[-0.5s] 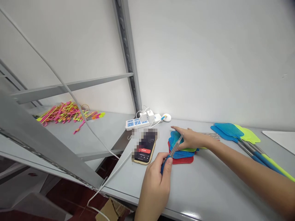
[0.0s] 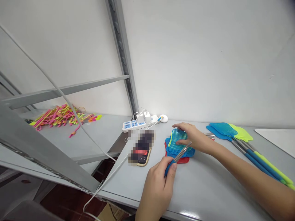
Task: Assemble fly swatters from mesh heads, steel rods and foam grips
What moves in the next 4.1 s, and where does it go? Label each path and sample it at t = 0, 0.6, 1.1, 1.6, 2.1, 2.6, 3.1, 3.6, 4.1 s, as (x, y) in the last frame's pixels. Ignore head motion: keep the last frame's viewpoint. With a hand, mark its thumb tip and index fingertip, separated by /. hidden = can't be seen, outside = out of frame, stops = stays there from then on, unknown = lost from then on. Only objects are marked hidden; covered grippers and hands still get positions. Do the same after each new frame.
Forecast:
steel rod with blue foam grip: (173, 162) (198, 175) (212, 188) (210, 187) (218, 187) (232, 201) (221, 194) (227, 201) (207, 198)
blue mesh swatter head: (179, 139) (274, 161) (292, 185) (281, 180) (289, 186) outside outside outside outside
left hand: (174, 164)/(177, 166) (200, 179)/(201, 181) (214, 194)/(214, 191) (212, 193)/(213, 189) (219, 190)/(222, 185) (225, 202)/(218, 176) (230, 197)/(235, 198) (247, 204)/(247, 203) (231, 197)/(228, 193)
right hand: (176, 141)/(172, 127) outside/(293, 151) outside outside outside (283, 193)/(273, 197) (291, 209)/outside (269, 200)/(260, 208) (273, 199)/(261, 204)

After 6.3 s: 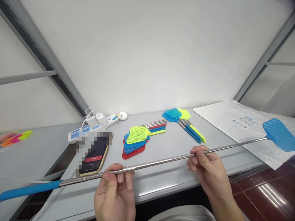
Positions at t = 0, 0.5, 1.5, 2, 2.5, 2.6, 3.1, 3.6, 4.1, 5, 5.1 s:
steel rod with blue foam grip: (154, 163) (165, 158) (174, 167) (170, 167) (163, 174) (166, 175) (143, 164) (151, 171) (230, 136) (194, 126) (194, 126)
blue mesh swatter head: (279, 134) (288, 127) (277, 148) (269, 156) (251, 176) (253, 175) (212, 144) (201, 148) (248, 83) (178, 113) (178, 112)
left hand: (106, 171)/(115, 166) (94, 167)/(103, 167) (121, 169)/(130, 170) (121, 166)/(131, 167) (133, 166)/(143, 171) (140, 168)/(151, 173) (117, 163)/(125, 163) (144, 168)/(152, 166) (137, 159)/(139, 157) (142, 160)/(145, 160) (141, 160)/(144, 163)
right hand: (198, 151)/(193, 152) (222, 141)/(217, 144) (183, 170)/(184, 168) (178, 169)/(178, 166) (171, 178)/(173, 174) (166, 180)/(169, 175) (210, 145)/(197, 147) (181, 156)/(173, 155) (224, 115)/(220, 119) (183, 120)/(185, 117) (184, 120)/(186, 117)

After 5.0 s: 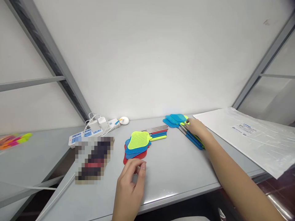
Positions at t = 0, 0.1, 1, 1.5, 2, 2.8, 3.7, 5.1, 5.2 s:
telescopic steel rod: hidden hidden hidden hidden hidden (155, 122) (159, 141) (194, 156) (190, 158)
neon yellow foam grip: (159, 138) (159, 138) (159, 138) (159, 138) (159, 138) (159, 138) (158, 143) (156, 180) (156, 180)
left hand: (145, 165)/(147, 166) (144, 165)/(147, 168) (144, 166)/(147, 170) (144, 166)/(146, 169) (146, 167)/(148, 173) (149, 171)/(151, 177) (150, 171)/(152, 178) (163, 179)/(165, 176) (164, 179)/(165, 177)
right hand: (184, 126)/(186, 123) (185, 126)/(187, 123) (191, 128)/(191, 126) (185, 131)/(186, 127) (165, 127)/(164, 123) (156, 125)/(154, 123) (160, 142)/(161, 142) (198, 140)/(193, 148) (195, 141)/(190, 149)

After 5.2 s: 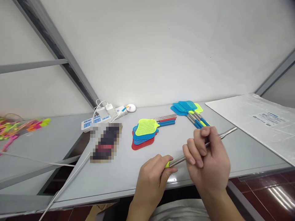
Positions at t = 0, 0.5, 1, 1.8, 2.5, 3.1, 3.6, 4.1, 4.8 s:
telescopic steel rod: (204, 147) (201, 149) (179, 154) (174, 168) (151, 163) (110, 160) (116, 162) (119, 160) (120, 159)
neon yellow foam grip: (164, 166) (165, 166) (154, 166) (145, 173) (123, 170) (59, 202) (72, 188) (80, 179) (81, 179)
neon yellow mesh swatter head: (147, 126) (147, 126) (147, 126) (147, 126) (147, 126) (142, 128) (142, 134) (139, 136) (143, 138)
left hand: (173, 166)/(173, 163) (173, 165)/(173, 160) (162, 165)/(162, 155) (123, 162)/(144, 156) (132, 158)/(132, 158) (55, 192)/(88, 170) (68, 180)/(90, 173) (78, 169)/(95, 168) (82, 167)/(96, 168)
right hand: (213, 128)/(206, 137) (207, 132)/(198, 140) (188, 157)/(189, 145) (179, 170)/(176, 171) (153, 164)/(154, 165) (137, 134)/(136, 118) (134, 143)/(134, 130) (134, 152)/(128, 129) (142, 150)/(135, 150)

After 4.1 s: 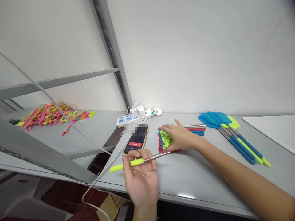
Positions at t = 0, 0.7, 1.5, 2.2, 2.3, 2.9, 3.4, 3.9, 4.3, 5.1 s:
telescopic steel rod: (156, 157) (156, 157) (179, 163) (188, 167) (192, 169) (198, 168) (194, 177) (212, 183) (223, 189) (246, 216)
neon yellow foam grip: (127, 165) (127, 165) (146, 169) (155, 169) (160, 169) (168, 165) (160, 167) (177, 185) (188, 197) (197, 208)
neon yellow mesh swatter head: (167, 139) (172, 142) (223, 148) (223, 164) (232, 168) (240, 169) (254, 201) (272, 183) (277, 182) outside
left hand: (125, 155)/(138, 158) (126, 155)/(137, 158) (144, 158)/(156, 164) (159, 158)/(166, 167) (164, 157)/(171, 167) (175, 155)/(186, 165) (188, 162)/(187, 179) (215, 177)/(217, 193) (229, 186)/(224, 199) (239, 204)/(227, 214)
right hand: (163, 153)/(157, 130) (173, 153)/(165, 151) (250, 163)/(253, 161) (238, 175)/(233, 162) (237, 177)/(229, 163) (240, 176)/(233, 162) (253, 188)/(237, 182) (232, 190)/(210, 171) (241, 182)/(225, 182) (272, 217)/(259, 220)

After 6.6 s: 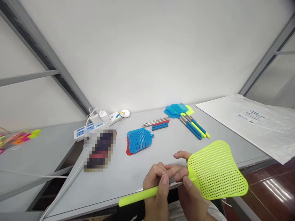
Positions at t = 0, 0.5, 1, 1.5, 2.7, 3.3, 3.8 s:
telescopic steel rod: (173, 186) (165, 167) (161, 162) hidden (159, 155) (155, 162) (169, 165)
neon yellow foam grip: (138, 196) (131, 189) (110, 190) hidden (85, 182) hidden hidden
neon yellow mesh swatter head: (216, 171) (197, 148) (207, 139) (280, 134) (234, 126) (231, 129) (232, 127)
left hand: (165, 174)/(167, 186) (160, 158)/(161, 176) (154, 160)/(156, 179) unknown
right hand: (184, 176)/(179, 180) (176, 154)/(169, 159) (188, 146)/(183, 148) (247, 125)/(241, 130) (219, 129)/(209, 128) (215, 130)/(206, 129) (216, 131)/(206, 132)

